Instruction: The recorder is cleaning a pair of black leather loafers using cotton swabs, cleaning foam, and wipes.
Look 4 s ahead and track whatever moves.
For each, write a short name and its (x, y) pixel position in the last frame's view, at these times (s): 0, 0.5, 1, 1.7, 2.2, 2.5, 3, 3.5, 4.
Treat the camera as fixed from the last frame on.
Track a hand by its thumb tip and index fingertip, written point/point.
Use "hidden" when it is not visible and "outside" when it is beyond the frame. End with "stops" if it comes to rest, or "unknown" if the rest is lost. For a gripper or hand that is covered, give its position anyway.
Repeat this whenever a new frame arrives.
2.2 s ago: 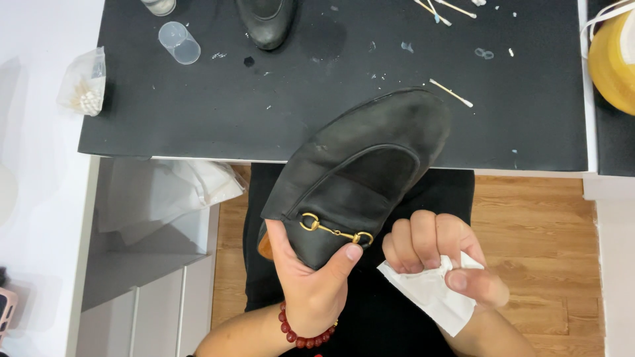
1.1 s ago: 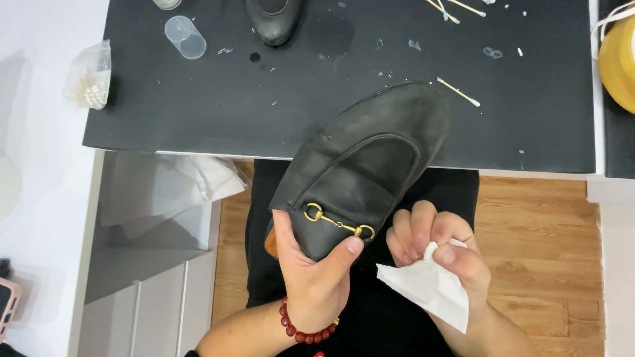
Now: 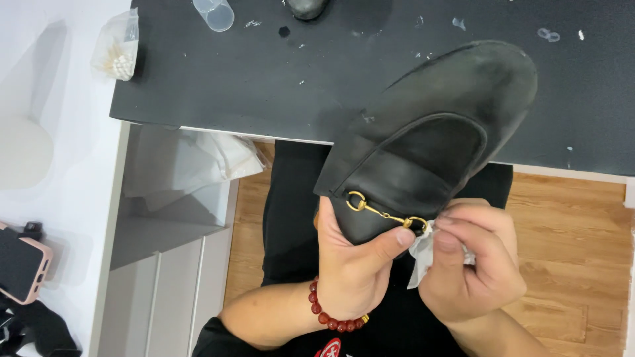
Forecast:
black leather loafer with gold horsebit: (422, 147) (431, 160) (424, 176) (405, 152) (447, 150) (450, 147) (435, 151) (431, 151) (425, 147)
white wipe: (427, 253) (453, 257) (439, 265) (452, 270) (450, 259) (448, 252) (433, 227) (434, 222) (464, 229)
left hand: (410, 234)/(374, 169) (407, 236)/(371, 187) (406, 225)/(399, 203) (400, 223)/(370, 181) (400, 212)/(402, 162) (399, 208)/(403, 166) (407, 213)/(387, 170) (406, 196)/(392, 159) (409, 197)/(385, 162)
right hand: (434, 224)/(444, 222) (417, 233)/(432, 230) (429, 232)/(426, 224) (454, 235)/(446, 229) (449, 231)/(463, 228) (445, 226)/(465, 222) (440, 213)/(452, 208) (446, 210)/(450, 201) (432, 198)/(444, 193)

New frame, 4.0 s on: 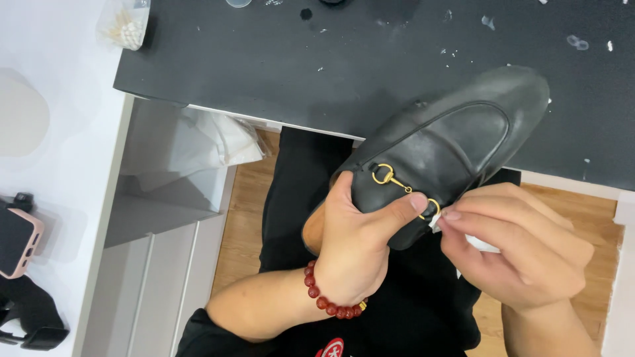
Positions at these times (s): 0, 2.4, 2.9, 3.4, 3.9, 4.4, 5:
black leather loafer with gold horsebit: (442, 154) (505, 297) (481, 292) (472, 291) (452, 190) (453, 198) (458, 199)
white wipe: (476, 242) hidden hidden hidden (462, 288) (470, 291) (471, 293)
left hand: (420, 203)/(397, 165) (396, 303)/(404, 287) outside (382, 324)/(392, 315) (411, 254)/(407, 213) (421, 283)/(408, 199) (416, 269)/(398, 190)

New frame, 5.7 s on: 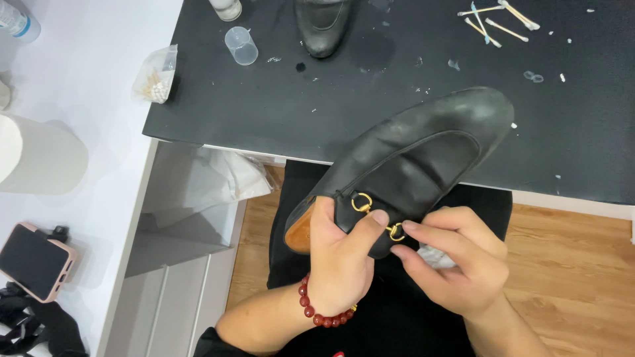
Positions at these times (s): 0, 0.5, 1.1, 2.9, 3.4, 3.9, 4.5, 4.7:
black leather loafer with gold horsebit: (407, 169) (412, 172) (399, 173) (413, 229) (354, 147) (363, 108) (386, 74) (386, 74)
white wipe: (435, 257) (435, 255) (436, 216) (439, 245) (550, 112) (586, 101) stops
wooden cotton swab: (469, 114) (469, 114) (469, 114) (469, 114) (469, 114) (485, 13) outside (403, 2)
left hand: (379, 215)/(368, 178) (394, 232)/(372, 189) (389, 238)/(363, 192) outside (358, 208)/(360, 148) (346, 103)/(342, 107) (398, 86)/(399, 70) (389, 87)/(392, 82)
right hand: (397, 245)/(414, 220) (398, 250)/(420, 230) (407, 238)/(412, 236) (418, 244)/(432, 224) (561, 95)/(560, 84) (481, 107)/(483, 106) (421, 120)/(419, 119) (412, 119)/(408, 119)

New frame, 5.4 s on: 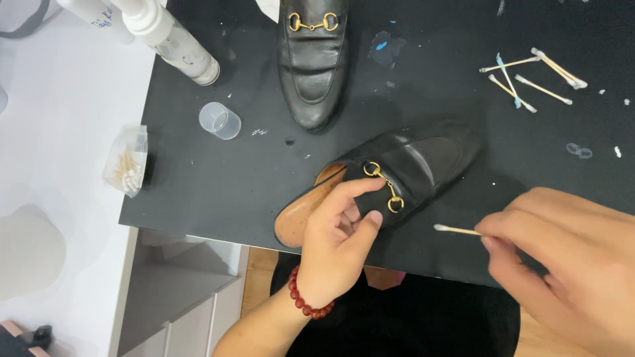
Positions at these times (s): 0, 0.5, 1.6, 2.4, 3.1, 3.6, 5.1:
black leather loafer with gold horsebit: (387, 180) (402, 220) (397, 207) (398, 206) (403, 203) (409, 198) (392, 204)
wooden cotton swab: (462, 231) (428, 238) (403, 241) (402, 244) (421, 234) (423, 229) (410, 247)
left hand: (378, 216)/(376, 181) (376, 248)/(381, 236) (391, 257)/(390, 240) (389, 252)/(390, 238) (392, 253)/(394, 241) (393, 247)/(391, 236) (392, 250)/(398, 232)
right hand: (484, 242)/(483, 229) (440, 236)/(439, 223) (418, 253)/(415, 232) (420, 259)/(413, 239) (435, 245)/(436, 229) (442, 251)/(439, 226) (422, 255)/(423, 242)

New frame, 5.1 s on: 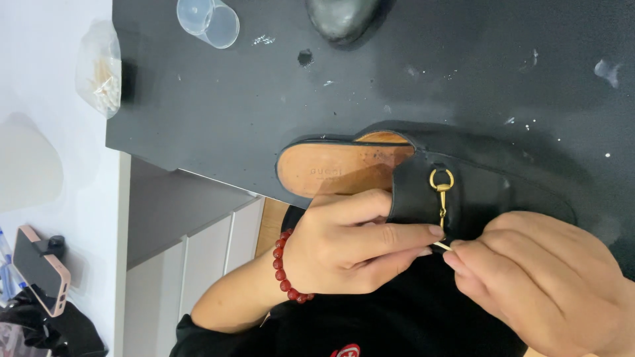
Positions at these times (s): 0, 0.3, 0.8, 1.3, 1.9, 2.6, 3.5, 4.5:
wooden cotton swab: (444, 247) (438, 251) (439, 249) (435, 251) (436, 251) (437, 251) (485, 259) (448, 252)
left hand: (417, 248)/(433, 235) (414, 249)/(433, 235) (421, 246)/(436, 236) (424, 252)/(428, 235) (422, 251)/(437, 232) (421, 250)/(431, 234) (414, 249)/(432, 237) (422, 262)/(437, 240)
right hand: (460, 259)/(465, 244) (451, 265)/(456, 247) (460, 274)/(451, 247) (448, 258)/(453, 246) (454, 271)/(452, 250) (454, 253)/(454, 242) (487, 263)/(498, 249) (453, 256)/(462, 247)

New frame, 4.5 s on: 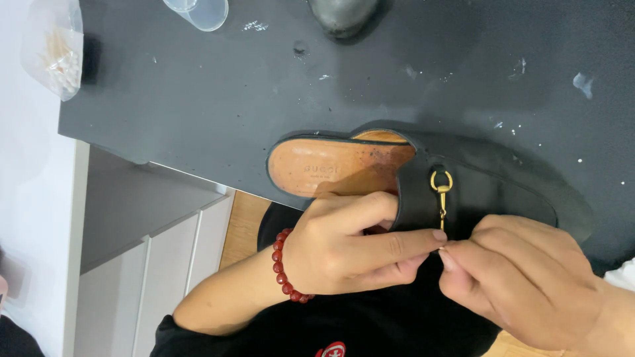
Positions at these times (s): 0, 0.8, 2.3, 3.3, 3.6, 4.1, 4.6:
wooden cotton swab: (442, 249) (438, 251) (435, 253) (433, 255) (430, 251) (427, 254) (437, 248)
left hand: (418, 259)/(438, 238) (416, 258)/(435, 242) (420, 259)/(435, 241) (421, 264)/(434, 242) (412, 256)/(431, 239) (412, 256)/(427, 241) (407, 249)/(429, 236)
right hand: (446, 253)/(457, 244) (445, 251)/(455, 244) (448, 254)/(452, 250) (440, 258)/(451, 253) (438, 258)/(445, 252) (432, 269)/(441, 260) (447, 250)/(458, 244)

